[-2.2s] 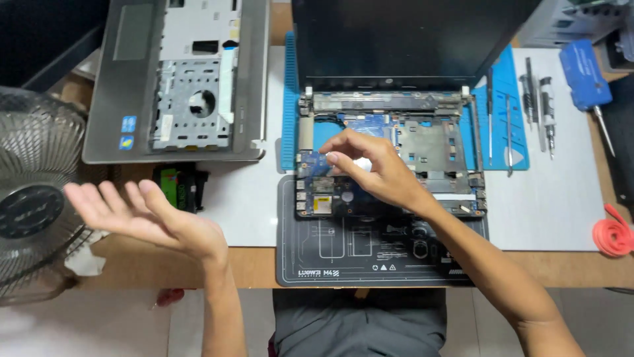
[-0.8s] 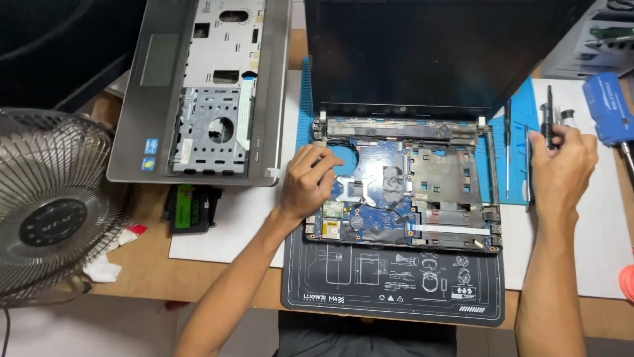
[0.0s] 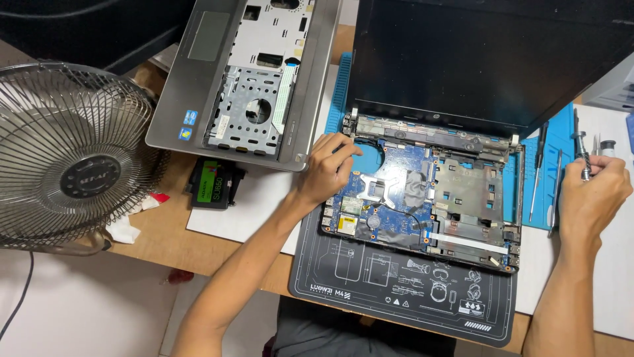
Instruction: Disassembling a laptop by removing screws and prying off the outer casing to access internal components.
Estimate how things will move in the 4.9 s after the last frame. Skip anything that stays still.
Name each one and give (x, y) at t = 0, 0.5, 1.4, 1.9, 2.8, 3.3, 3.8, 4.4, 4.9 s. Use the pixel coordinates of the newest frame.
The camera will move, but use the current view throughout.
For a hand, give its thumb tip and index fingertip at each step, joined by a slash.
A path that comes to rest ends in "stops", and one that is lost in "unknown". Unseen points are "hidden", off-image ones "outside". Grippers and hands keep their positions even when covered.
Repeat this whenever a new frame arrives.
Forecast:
black precision screwdriver with silver cap: (580, 149) (503, 155) (345, 168) (348, 167) (347, 172) stops
left hand: (345, 153)/(360, 154) (345, 147)/(361, 148) (341, 132)/(353, 129) (342, 133)/(353, 130) (345, 147)/(355, 120) (347, 162)/(363, 128) (347, 164)/(365, 132) (344, 161)/(368, 136) (338, 157)/(370, 142)
right hand: (585, 160)/(595, 160) (581, 150)/(570, 183) (342, 178)/(352, 154) (346, 179)/(356, 160) (344, 182)/(354, 167) (340, 184)/(349, 168) (338, 184)/(349, 168) (343, 182)/(351, 165) (342, 182)/(347, 162)

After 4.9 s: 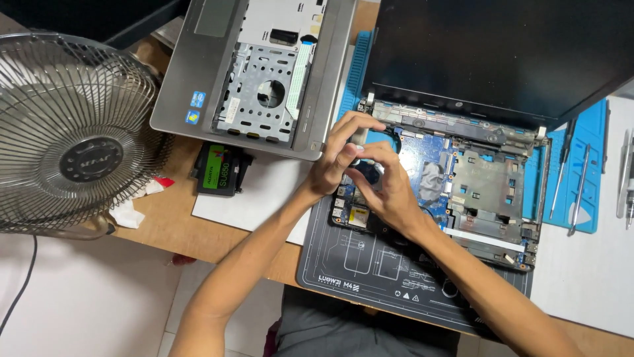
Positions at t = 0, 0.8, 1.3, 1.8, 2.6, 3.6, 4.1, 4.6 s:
black precision screwdriver with silver cap: (355, 159) (355, 157) (356, 158) (355, 157) (354, 159) (353, 158) (350, 160) (371, 156)
left hand: (353, 146)/(386, 130) (354, 144)/(387, 127) (343, 135)/(381, 128) (340, 134)/(379, 130) (338, 128)/(377, 128) (347, 131)/(379, 132) (349, 131)/(379, 133) (358, 132)/(380, 135)
right hand: (353, 172)/(361, 151) (350, 173)/(358, 151) (354, 173)/(357, 153) (354, 171)/(360, 150) (351, 174)/(361, 153) (354, 172)/(361, 151) (353, 174)/(359, 155) (365, 168)/(392, 146)

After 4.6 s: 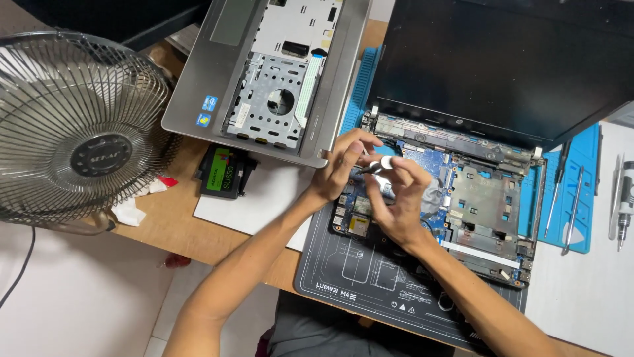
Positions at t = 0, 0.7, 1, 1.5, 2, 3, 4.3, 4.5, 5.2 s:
black precision screwdriver with silver cap: (375, 167) (418, 155) (423, 154) (420, 152) (417, 152) (409, 159) (363, 209) stops
left hand: (364, 143)/(384, 147) (382, 155)/(391, 150) (382, 151)/(389, 148) (383, 150)/(390, 147) (381, 149)/(393, 147) (374, 140)/(390, 140) (369, 137)/(386, 146) stops
right hand: (369, 178)/(396, 158) (402, 159)/(425, 145) (407, 157)/(428, 145) (405, 155)/(423, 142) (404, 156)/(420, 142) (394, 169)/(431, 145) (357, 218)/(371, 207) (355, 219)/(368, 211) (356, 220)/(365, 208)

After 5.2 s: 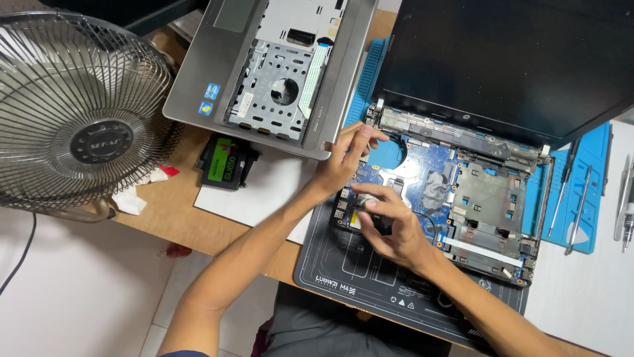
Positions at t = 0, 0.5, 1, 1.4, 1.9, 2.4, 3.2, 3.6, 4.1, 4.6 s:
right hand: (356, 214)/(366, 203) (361, 209)/(369, 195) (359, 211)/(366, 198) (359, 211)/(363, 197) (363, 208)/(369, 188) (357, 214)/(359, 199) (359, 213)/(360, 200) (358, 212)/(361, 196) stops

